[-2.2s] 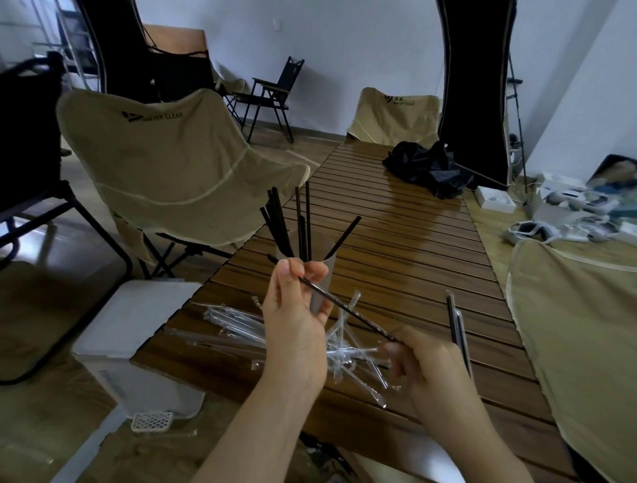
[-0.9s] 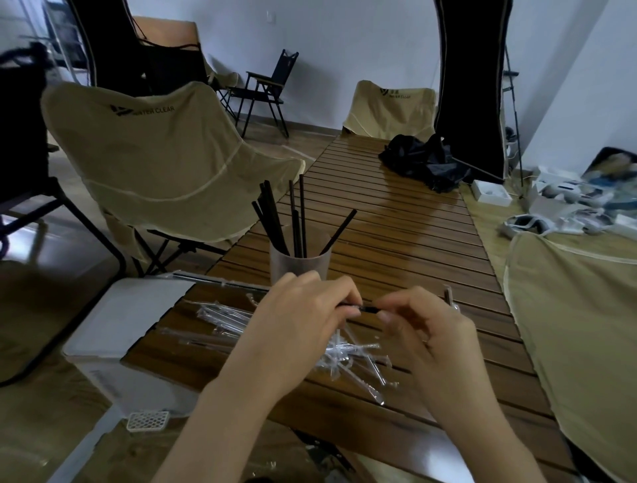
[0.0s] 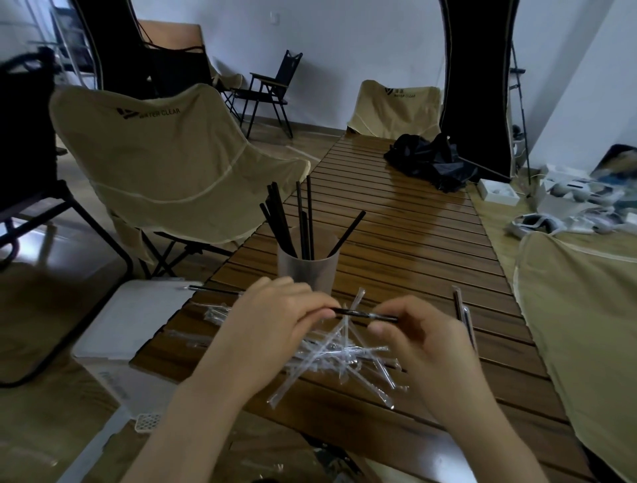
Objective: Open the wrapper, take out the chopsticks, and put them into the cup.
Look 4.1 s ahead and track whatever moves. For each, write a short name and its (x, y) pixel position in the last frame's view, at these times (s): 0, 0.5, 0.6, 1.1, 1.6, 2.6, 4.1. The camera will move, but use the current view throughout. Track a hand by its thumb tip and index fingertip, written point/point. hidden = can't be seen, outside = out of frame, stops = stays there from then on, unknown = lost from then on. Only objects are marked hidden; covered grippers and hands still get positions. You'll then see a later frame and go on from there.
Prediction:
black straw-like chopstick: (299, 305) (316, 312) (319, 314) (333, 304) (318, 287) (329, 289) (372, 283)
clear plastic wrapper: (294, 304) (311, 311) (313, 313) (322, 302) (302, 280) (284, 267) (219, 266)
left hand: (333, 313)/(344, 306) (335, 315)/(344, 313) (336, 317)/(345, 313) (289, 299)/(303, 289) (231, 250)/(229, 246) (258, 263)/(259, 258) (259, 266)/(265, 266)
right hand: (370, 328)/(370, 321) (379, 331)/(376, 332) (379, 333)/(378, 331) (420, 321)/(409, 323) (408, 324)/(397, 322) (400, 327)/(390, 325) (404, 287)/(392, 279)

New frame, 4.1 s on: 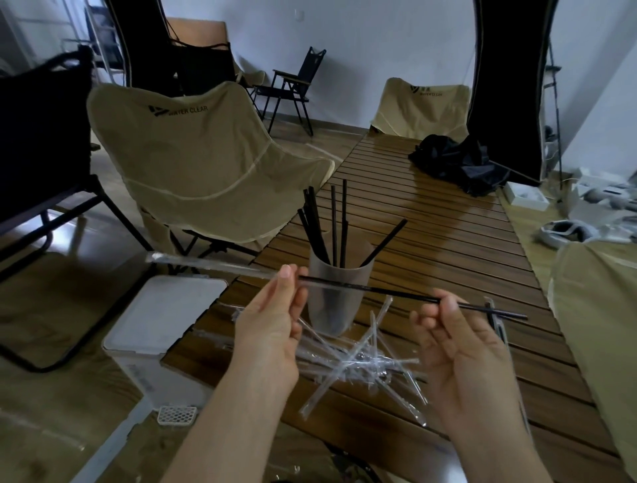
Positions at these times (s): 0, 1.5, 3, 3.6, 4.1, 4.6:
black straw-like chopstick: (410, 297) (352, 260) stops
black straw-like chopstick: hidden (495, 367) (476, 341) (440, 317) (344, 309) (334, 315)
clear plastic wrapper: (254, 272) (343, 361) (357, 358) stops
clear plastic wrapper: hidden (496, 367) (476, 341) (438, 314) (341, 307) (332, 314)
left hand: (294, 273)/(298, 273) (387, 355)/(394, 346) (403, 328)/(400, 338) (410, 294)/(427, 289) (258, 243)/(283, 254) (253, 260)/(278, 275)
right hand: (447, 303)/(432, 293) (487, 386)/(483, 375) (479, 340)/(481, 343) (439, 332)/(413, 314) (410, 350)/(404, 363) (402, 354)/(397, 366)

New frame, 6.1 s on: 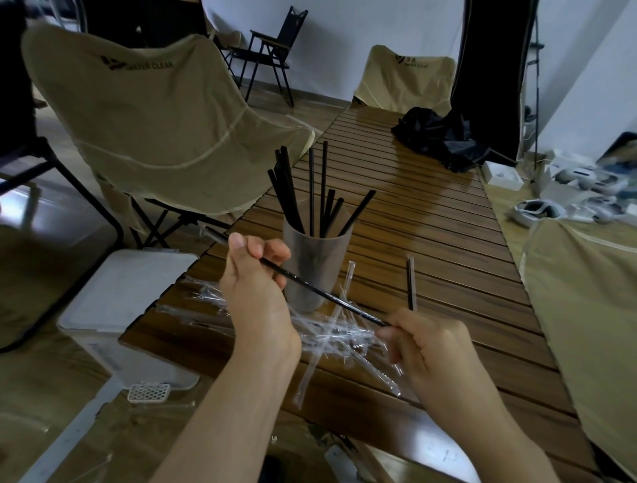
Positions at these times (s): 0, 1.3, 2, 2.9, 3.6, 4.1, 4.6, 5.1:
black straw-like chopstick: (314, 289) (312, 293) (320, 300) (337, 293) (337, 286) (331, 285) (265, 259) (299, 251)
clear plastic wrapper: (311, 287) (307, 290) (316, 299) (337, 293) (340, 288) (341, 291) (342, 292) (360, 292)
left hand: (235, 232)/(266, 245) (243, 238)/(271, 251) (253, 243)/(283, 261) (261, 245)/(288, 257) (246, 227)/(268, 223) (257, 223)/(277, 220) (175, 209)/(193, 203) (252, 219)/(258, 205)
right hand: (385, 327)/(384, 349) (370, 326)/(364, 346) (375, 325)/(369, 351) (387, 320)/(376, 333) (398, 321)/(393, 337) (383, 328)/(382, 343) (427, 331)/(427, 353) (403, 324)/(390, 331)

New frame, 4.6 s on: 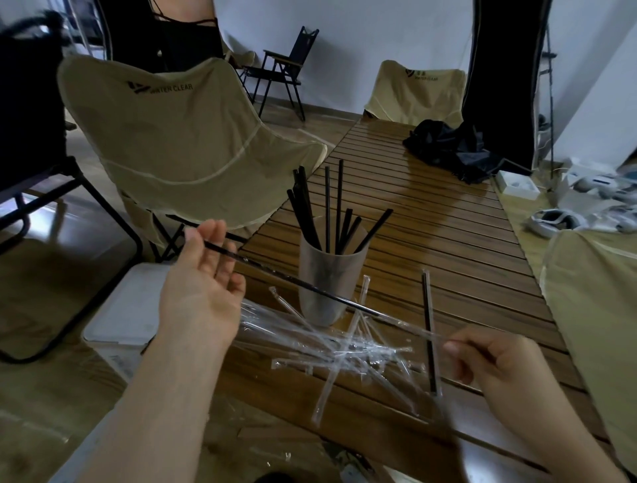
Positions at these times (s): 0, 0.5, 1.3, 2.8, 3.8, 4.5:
black straw-like chopstick: (284, 276) (316, 268) (300, 235) hidden hidden hidden
black straw-like chopstick: (430, 333) (430, 333) (430, 333) (471, 296) (308, 313) (319, 306)
clear plastic wrapper: (358, 308) (377, 308) (395, 327) (372, 344) hidden hidden
clear plastic wrapper: (433, 339) (433, 339) (433, 339) (471, 296) (303, 308) (314, 302)
left hand: (198, 228)/(215, 222) (271, 237)/(277, 223) (283, 223)/(287, 210) (336, 332)/(331, 335) (224, 224)/(241, 240) (245, 229)/(267, 241)
right hand: (446, 349)/(447, 372) (421, 341)/(408, 348) (444, 346)/(440, 339) (478, 315)/(480, 309) (384, 351)/(370, 363) (391, 354)/(383, 364)

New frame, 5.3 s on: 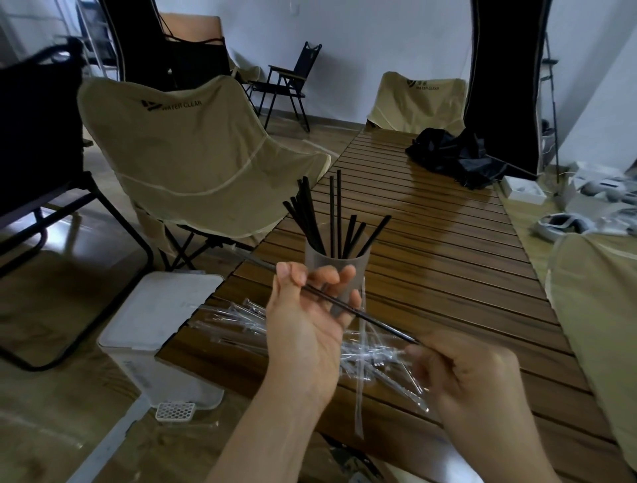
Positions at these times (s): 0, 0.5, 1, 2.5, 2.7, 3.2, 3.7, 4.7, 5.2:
black straw-like chopstick: (348, 309) (344, 306) (351, 304) (332, 299) (307, 292) (354, 301) (376, 308) (396, 285) (479, 292)
clear plastic wrapper: (343, 306) (339, 304) (346, 301) (317, 298) (288, 291) (340, 300) (337, 308) (273, 266) (280, 279)
left hand: (287, 261)/(310, 277) (252, 249)/(272, 263) (288, 254)/(315, 258) (389, 296)/(381, 304) (367, 285)/(362, 300) (363, 298)/(358, 311) (329, 296)/(324, 315) (237, 251)/(256, 249) (287, 265)/(300, 268)
right hand: (411, 349)/(415, 376) (402, 342)/(412, 381) (405, 340)/(411, 375) (420, 315)/(413, 306) (444, 302)/(438, 294) (461, 307)/(446, 303) (492, 314)/(473, 314) (501, 304)/(493, 301) (486, 292)/(477, 288)

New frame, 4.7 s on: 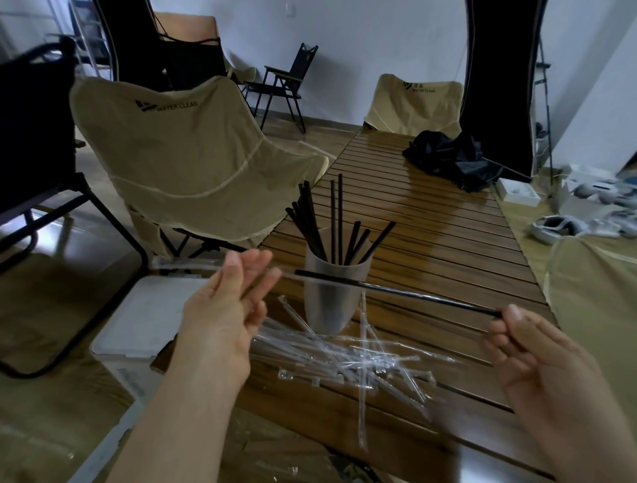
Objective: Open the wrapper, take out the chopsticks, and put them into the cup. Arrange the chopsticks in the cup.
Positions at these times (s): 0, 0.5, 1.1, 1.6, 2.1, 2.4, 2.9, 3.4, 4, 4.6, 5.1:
black straw-like chopstick: (400, 293) (484, 299) (452, 212) (362, 241) (415, 218) hidden hidden hidden hidden hidden hidden
clear plastic wrapper: (274, 273) (280, 286) (327, 318) hidden hidden hidden hidden hidden hidden hidden hidden
frosted plastic cup: (335, 291) (335, 291) (335, 291) (333, 287) (378, 264) (447, 338) (487, 420) (489, 433) stops
bunch of black straw-like chopsticks: (328, 237) (328, 237) (328, 237) (331, 236) (376, 202) (446, 250) (466, 338) (483, 349) (486, 347) (485, 346) (476, 341)
left hand: (237, 258)/(257, 256) (288, 273)/(302, 275) (319, 310)/(270, 297) (294, 293)/(231, 211) (392, 312)/(346, 206) (465, 354)/(413, 250) (475, 423)/(472, 323) (534, 366)/(506, 304) (510, 349)/(480, 310) (484, 340)/(483, 314) (488, 338)/(482, 317)
right hand: (507, 312)/(499, 309) (491, 300)/(483, 296) (416, 230)/(400, 221) (315, 288)/(373, 225) (350, 264)/(418, 196) (411, 333)/(480, 243) (481, 387)/(520, 330) (510, 349)/(512, 336) (523, 319)/(510, 306) (564, 323)/(538, 303) (563, 318)/(541, 299)

